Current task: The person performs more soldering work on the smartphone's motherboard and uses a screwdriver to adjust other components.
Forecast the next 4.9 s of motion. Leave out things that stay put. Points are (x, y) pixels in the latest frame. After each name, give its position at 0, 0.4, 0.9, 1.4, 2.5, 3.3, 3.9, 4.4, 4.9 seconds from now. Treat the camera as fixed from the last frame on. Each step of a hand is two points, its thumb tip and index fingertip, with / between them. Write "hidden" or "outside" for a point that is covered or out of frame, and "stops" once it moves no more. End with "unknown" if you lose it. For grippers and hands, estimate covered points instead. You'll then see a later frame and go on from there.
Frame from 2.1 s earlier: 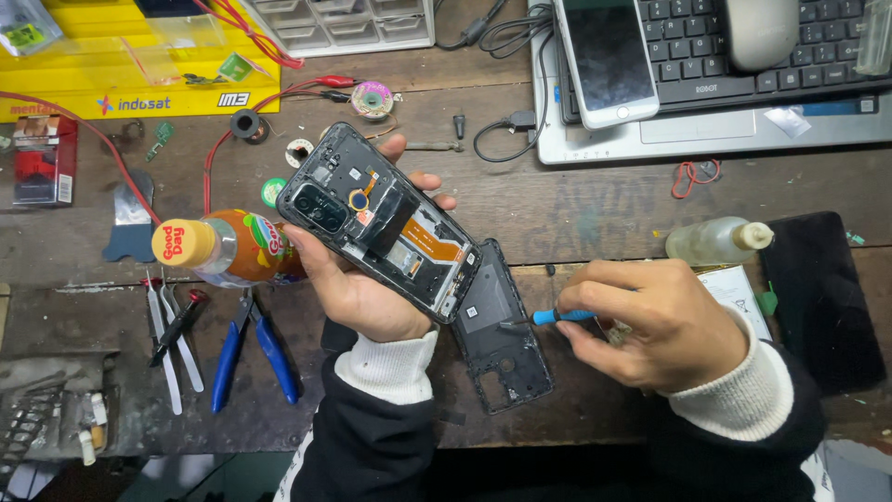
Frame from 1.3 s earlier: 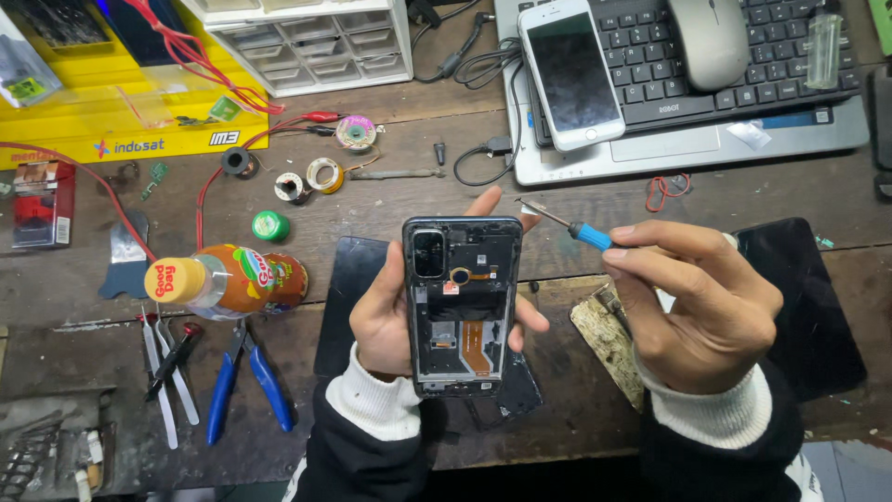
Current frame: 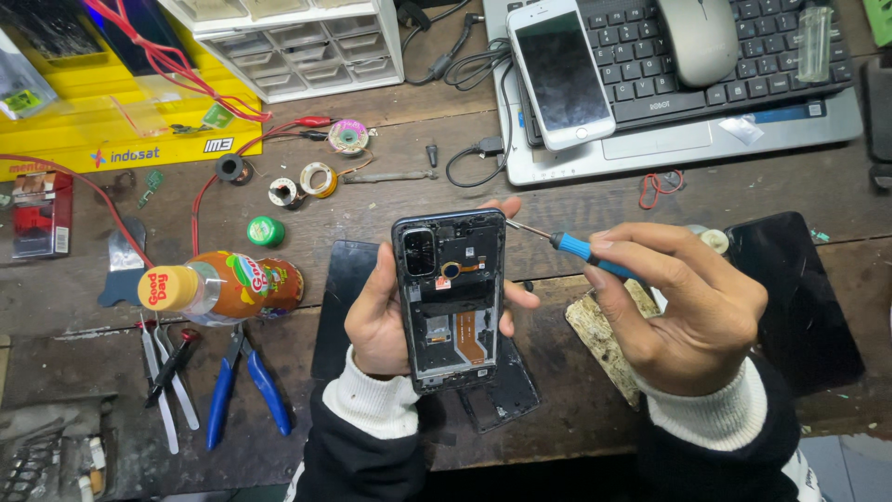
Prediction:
opened smartphone with exposed internals: (450, 300) (445, 293) (426, 280) (445, 294) (476, 317) (460, 314) stops
blue-handled screwdriver: (594, 255) (637, 236) (625, 263) (610, 271) (594, 294) (578, 279) stops
left hand: (390, 250)/(498, 219) (382, 246)/(434, 172) (354, 241)/(429, 178) (391, 250)/(450, 182) (452, 275)/(500, 211) (451, 267)/(491, 204) (454, 255)/(486, 199) (457, 261)/(492, 206) (459, 263)/(494, 207)
right hand: (593, 267)/(603, 257) (637, 247)/(665, 226) (664, 269)/(690, 254) (627, 282)/(684, 271) (632, 313)/(650, 299) (607, 292)/(623, 247) (585, 296)/(600, 260) (565, 299)/(588, 269) (570, 298)/(591, 271)

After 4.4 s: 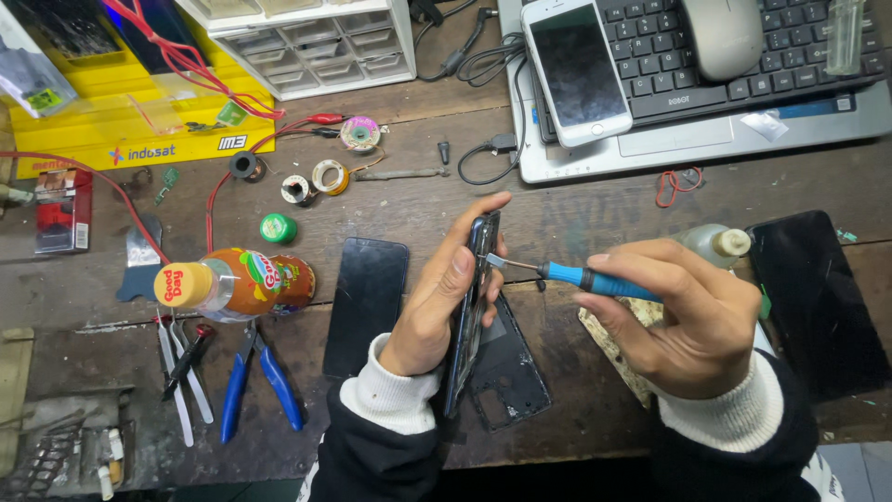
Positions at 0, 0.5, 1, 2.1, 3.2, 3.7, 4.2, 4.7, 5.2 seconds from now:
opened smartphone with exposed internals: (471, 312) (474, 313) (475, 312) (475, 314) (479, 333) (471, 326) stops
blue-handled screwdriver: (585, 279) (587, 280) (585, 276) (585, 271) (619, 241) (604, 248) (611, 250) (607, 249) (601, 250)
left hand: (470, 261)/(505, 204) (472, 263)/(507, 206) (475, 259)/(504, 204) (475, 259)/(505, 205) (461, 308)/(522, 225) (452, 299)/(511, 224) (451, 303)/(521, 229) (448, 298)/(509, 223) (449, 296)/(512, 227)
right hand: (580, 300)/(604, 270) (584, 300)/(607, 273) (584, 296)/(602, 273) (582, 285)/(599, 272) (617, 256)/(640, 234) (601, 264)/(622, 248) (608, 266)/(635, 249) (605, 265)/(627, 250) (599, 265)/(620, 250)

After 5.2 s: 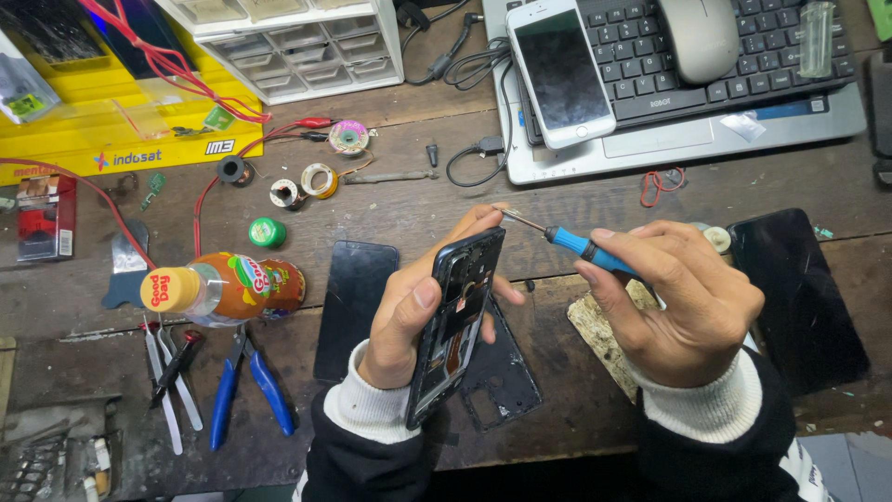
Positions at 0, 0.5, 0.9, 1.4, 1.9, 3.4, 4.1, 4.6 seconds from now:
opened smartphone with exposed internals: (454, 325) (455, 329) (456, 338) (453, 318) (453, 321) (454, 342) stops
blue-handled screwdriver: (585, 248) (599, 248) (570, 276) (555, 277) (568, 280) (562, 282) (559, 281) (563, 270)
left hand: (436, 295)/(498, 226) (428, 274)/(472, 233) (444, 266)/(470, 269) (461, 268)/(468, 262) (457, 273)/(468, 277) (416, 266)/(489, 255) (433, 267)/(493, 255) (439, 259)/(506, 244)
right hand: (583, 263)/(603, 248) (596, 264)/(620, 244) (568, 298)/(587, 269) (558, 293)/(572, 274) (568, 299)/(588, 276) (585, 302)/(602, 286) (580, 299)/(591, 285) (590, 282)/(595, 261)

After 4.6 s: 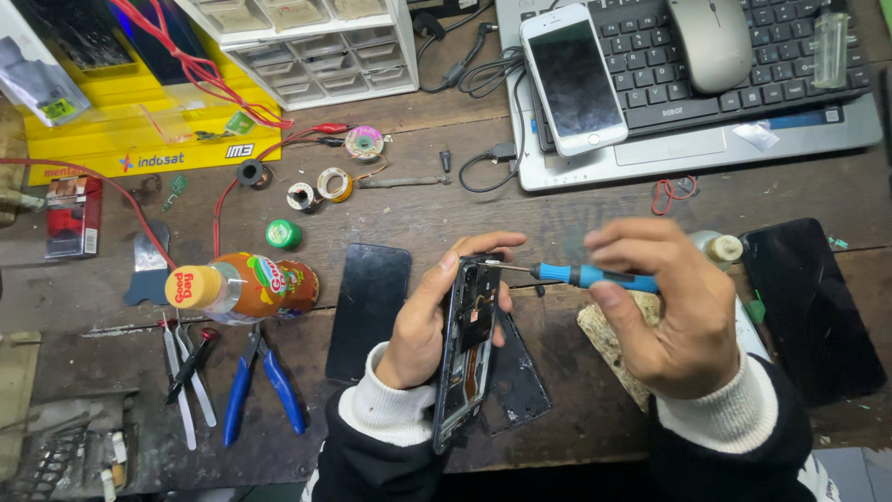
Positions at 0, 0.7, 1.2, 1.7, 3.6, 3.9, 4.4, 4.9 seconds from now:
opened smartphone with exposed internals: (467, 350) (470, 348) (472, 347) (472, 346) (413, 281) (422, 299) (444, 329) (485, 420)
blue-handled screwdriver: (574, 275) (577, 278) (579, 278) (574, 279) (633, 350) stops
white phone battery with yellow edges: (746, 325) (746, 325) (746, 325) (746, 325) (746, 325) (746, 325) (821, 383) (722, 427)
left hand: (452, 262)/(517, 249) (458, 264)/(520, 247) (454, 258)/(516, 244) (450, 254)/(512, 237) (324, 244)/(397, 191) (331, 255)/(411, 201) (402, 285)/(426, 228) (480, 357)/(430, 307)
right hand: (600, 287)/(606, 267) (603, 293)/(614, 260) (590, 294)/(599, 272) (569, 295)/(579, 276) unknown

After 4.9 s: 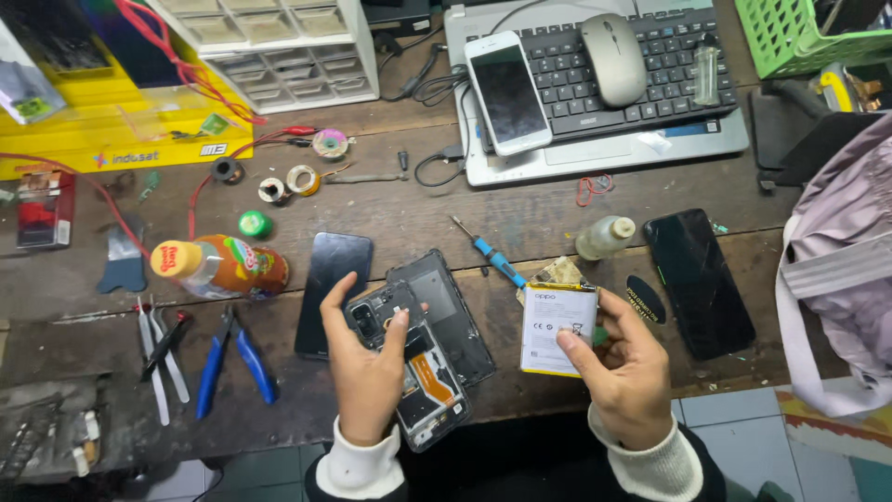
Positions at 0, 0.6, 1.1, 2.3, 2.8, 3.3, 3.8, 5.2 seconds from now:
opened smartphone with exposed internals: (408, 365) (418, 364) (408, 345) stops
white phone battery with yellow edges: (559, 330) (503, 360) (479, 387) (480, 417) (484, 425) (483, 418) (511, 411) (544, 406)
left hand: (402, 317)/(359, 282) (406, 310)/(379, 294) (483, 385)/(485, 362) (495, 407)/(498, 383) (498, 414)/(499, 397) (500, 414)/(501, 385) (496, 423)/(501, 396) (495, 459)/(524, 451)
right hand: (564, 345)/(585, 297) (512, 373)/(527, 316) (499, 361)/(498, 336) (497, 381)/(488, 374) (498, 384)/(497, 375) (501, 390)/(506, 389) (576, 384)/(561, 362) (602, 442)/(590, 422)

